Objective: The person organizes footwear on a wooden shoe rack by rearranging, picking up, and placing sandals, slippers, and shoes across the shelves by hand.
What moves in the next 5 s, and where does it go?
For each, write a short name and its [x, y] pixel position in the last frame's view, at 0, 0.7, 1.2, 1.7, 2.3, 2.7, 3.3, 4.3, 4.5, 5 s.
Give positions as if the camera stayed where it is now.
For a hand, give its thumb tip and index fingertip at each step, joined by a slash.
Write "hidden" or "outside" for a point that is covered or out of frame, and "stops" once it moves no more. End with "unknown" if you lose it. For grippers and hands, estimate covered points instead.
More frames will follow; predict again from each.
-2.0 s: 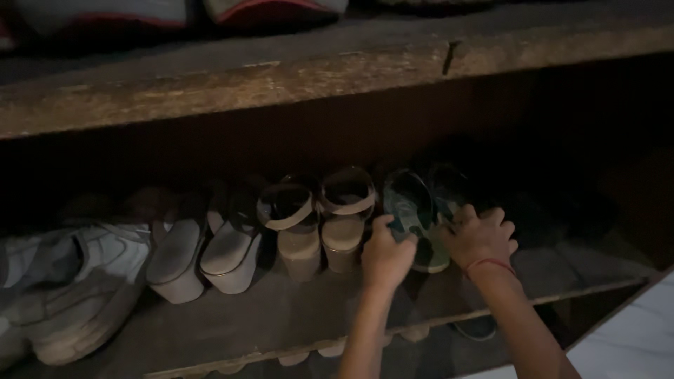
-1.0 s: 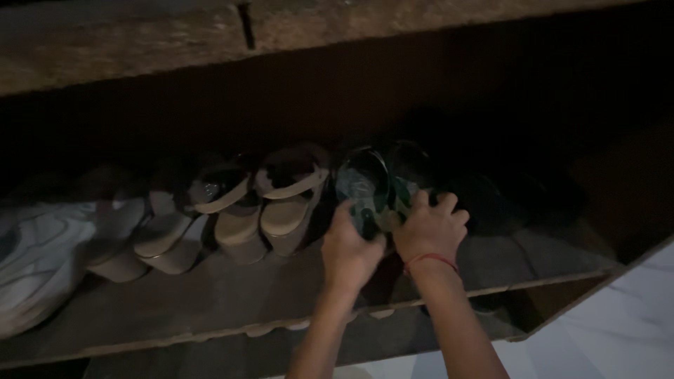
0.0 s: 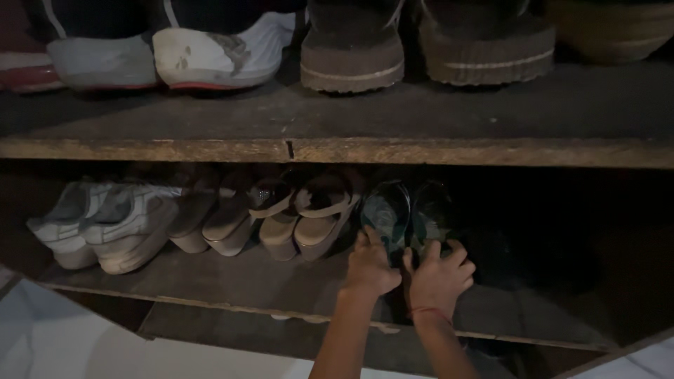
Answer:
green flip-flop: [385, 216] [382, 219] [367, 229] [365, 230] [362, 223] [363, 228] [382, 238] [375, 236] [376, 241] [381, 243]
green flip-flop: [432, 216] [425, 228] [417, 241] [409, 236] [411, 232] [411, 240] [411, 248] [411, 249] [415, 249] [420, 254]
left hand: [397, 275]/[364, 224] [398, 276]/[366, 227] [390, 263]/[354, 235] [387, 256]/[354, 230] [389, 257]/[345, 224] [386, 266]/[348, 233] [377, 243]/[369, 238] [375, 241]/[386, 244] [381, 256]/[384, 256] [396, 264]/[396, 264]
right hand: [410, 249]/[434, 250] [406, 257]/[432, 254] [411, 259]/[414, 253] [396, 253]/[409, 247] [396, 258]/[410, 247] [394, 255]/[414, 252] [417, 263]/[422, 244] [421, 259]/[424, 252] [451, 248]/[459, 234] [456, 258]/[468, 242]

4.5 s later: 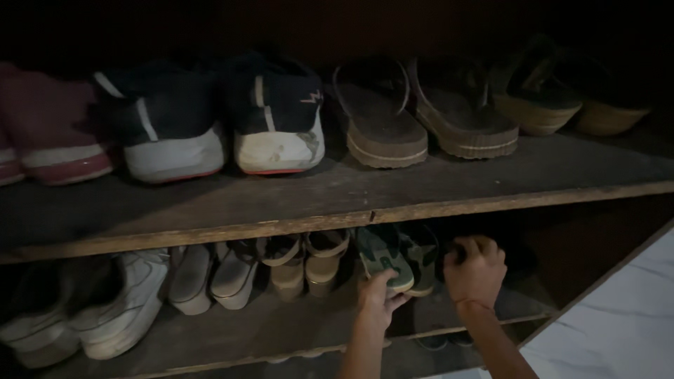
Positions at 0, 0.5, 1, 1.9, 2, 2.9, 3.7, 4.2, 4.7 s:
green flip-flop: [383, 258] [392, 259] [395, 259] [351, 263] [339, 269] [207, 306] [15, 376] outside outside
green flip-flop: [419, 259] [428, 262] [424, 261] [402, 260] [393, 264] [280, 283] [131, 326] outside outside
left hand: [393, 271]/[391, 269] [412, 275]/[408, 275] [406, 273]/[402, 272] [370, 286]/[371, 280] [357, 292]/[358, 285] [231, 334]/[239, 318] outside/[84, 373] outside outside
right hand: [455, 253]/[459, 240] [457, 260]/[462, 245] [456, 260]/[457, 242] [394, 261]/[393, 260] [384, 266]/[386, 260] [276, 302]/[302, 262] [135, 348]/[151, 312] outside outside

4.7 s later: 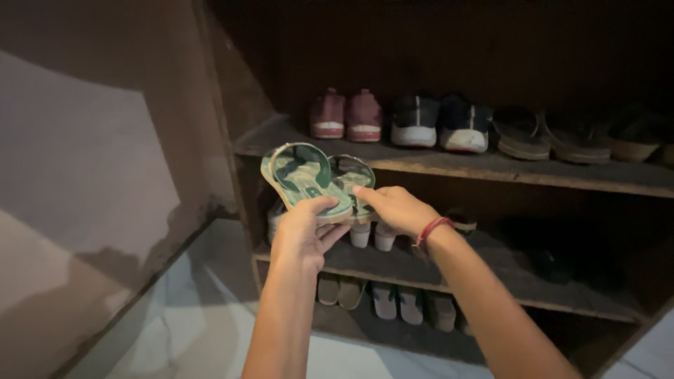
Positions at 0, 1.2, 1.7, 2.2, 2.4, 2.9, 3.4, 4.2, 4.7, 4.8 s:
green flip-flop: [305, 182] [265, 147] [251, 145] [260, 146] [271, 146] [272, 144] [276, 148] [302, 151] [329, 146] [330, 151]
green flip-flop: [353, 184] [312, 156] [298, 156] [304, 157] [311, 158] [313, 156] [321, 159] [344, 154] [366, 148] [364, 151]
pink sneaker: [329, 115] [329, 115] [329, 115] [329, 115] [334, 119] [336, 102] [346, 91] [376, 77] [407, 72] [409, 74]
pink sneaker: [363, 117] [363, 117] [363, 117] [371, 120] [372, 121] [369, 123] [376, 123] [420, 123] [453, 130] [455, 134]
left hand: [331, 200]/[332, 197] [287, 164]/[284, 162] [268, 163]/[266, 160] [272, 161]/[269, 159] [281, 158]/[276, 158] [287, 158]/[285, 158] [294, 168]/[295, 169] [318, 156]/[321, 156] [349, 119]/[349, 117] [345, 118]/[344, 116]
right hand: [357, 188]/[362, 214] [324, 163]/[326, 165] [344, 135]/[349, 104] [334, 115]/[350, 83] [337, 121]/[349, 100] [357, 98]/[356, 77] [370, 79]/[376, 68] [416, 62]/[424, 53] [458, 56]/[465, 46] [463, 57]/[468, 45]

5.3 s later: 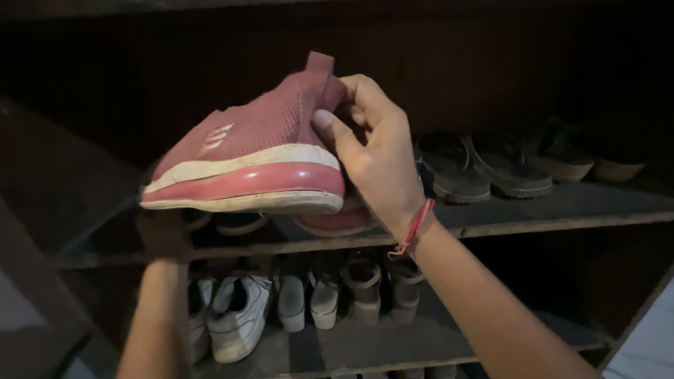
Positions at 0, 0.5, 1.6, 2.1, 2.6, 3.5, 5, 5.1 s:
green flip-flop: [192, 219] hidden [226, 163] [226, 163] [226, 163] hidden hidden hidden
pink sneaker: [251, 151] [250, 158] [428, 299] [524, 346] [491, 312] [462, 320] [456, 300] [454, 302]
pink sneaker: [337, 217] [336, 215] [411, 221] [556, 282] [556, 275] [525, 289] [494, 282] [494, 282]
left hand: [172, 195]/[172, 186] [214, 195]/[218, 190] [363, 254]/[368, 254] [461, 291]/[477, 294] [442, 288]/[469, 292] [426, 301]/[420, 311] [453, 294]/[438, 285] [451, 294]/[435, 285]
right hand: [319, 117]/[315, 101] [306, 123]/[307, 108] [518, 274]/[527, 246] outside [550, 316]/[562, 304] [504, 332]/[508, 315] [497, 318]/[508, 292] [498, 315]/[508, 290]

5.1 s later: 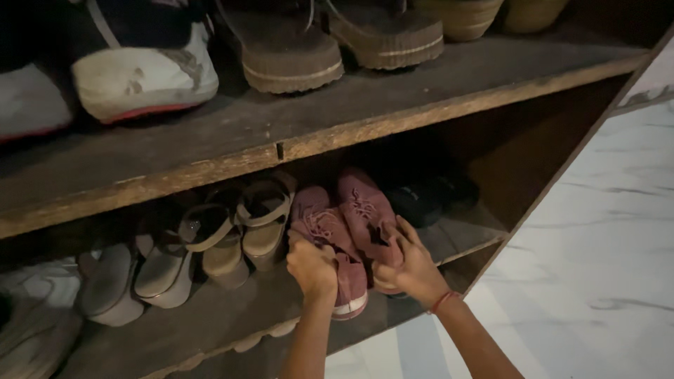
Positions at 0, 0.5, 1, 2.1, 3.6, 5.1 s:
pink sneaker: [330, 248] [326, 253] [326, 253] [326, 253] [306, 245] [303, 253]
pink sneaker: [371, 219] [368, 225] [365, 223] [352, 230] [353, 225] [349, 224]
beige ankle-strap sandal: [215, 244] [207, 239] [200, 235] [195, 233] [182, 255] [182, 255]
beige ankle-strap sandal: [266, 221] [256, 211] [255, 218] [247, 222] [240, 226] [240, 226]
gray wedge sandal: [108, 283] [108, 283] [108, 283] [108, 283] [108, 283] [74, 283]
gray wedge sandal: [163, 266] [163, 266] [163, 266] [163, 266] [163, 266] [135, 264]
left hand: [321, 244]/[299, 237] [293, 239]/[250, 222] [281, 249]/[214, 242] [264, 253]/[220, 241] [323, 298]/[291, 259] [161, 297]/[83, 307]
right hand: [376, 265]/[388, 225] [374, 262]/[390, 229] [370, 266]/[394, 234] [340, 307]/[381, 232] [344, 272]/[370, 228] [343, 267]/[368, 227]

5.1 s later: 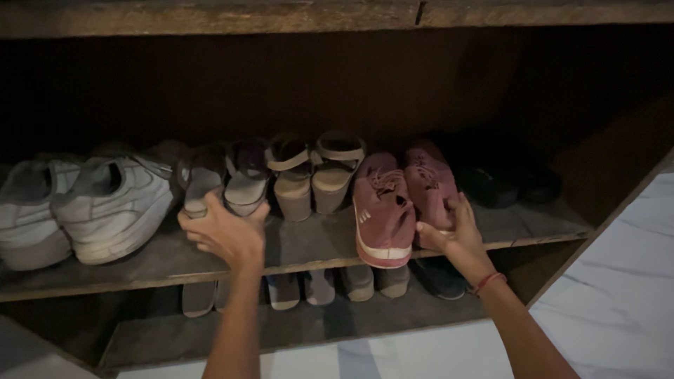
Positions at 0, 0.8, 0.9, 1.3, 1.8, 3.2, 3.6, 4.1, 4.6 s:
pink sneaker: [383, 210] [383, 210] [383, 210] [383, 210] [383, 210] [380, 187] [379, 184] stops
pink sneaker: [432, 189] [432, 188] [430, 186] [429, 188] [430, 188] [430, 178] stops
left hand: [264, 208]/[211, 196] [252, 205]/[202, 194] [252, 206]/[205, 195] [248, 205]/[198, 193] [254, 205]/[209, 197] [423, 218]/[409, 192] stops
right hand: [420, 227]/[448, 199] [420, 226]/[448, 197] [420, 225]/[448, 197] [418, 226]/[448, 199] [418, 227]/[448, 199] [434, 212]/[451, 182] [433, 211]/[459, 181] [432, 210]/[455, 179] [433, 211]/[453, 181]

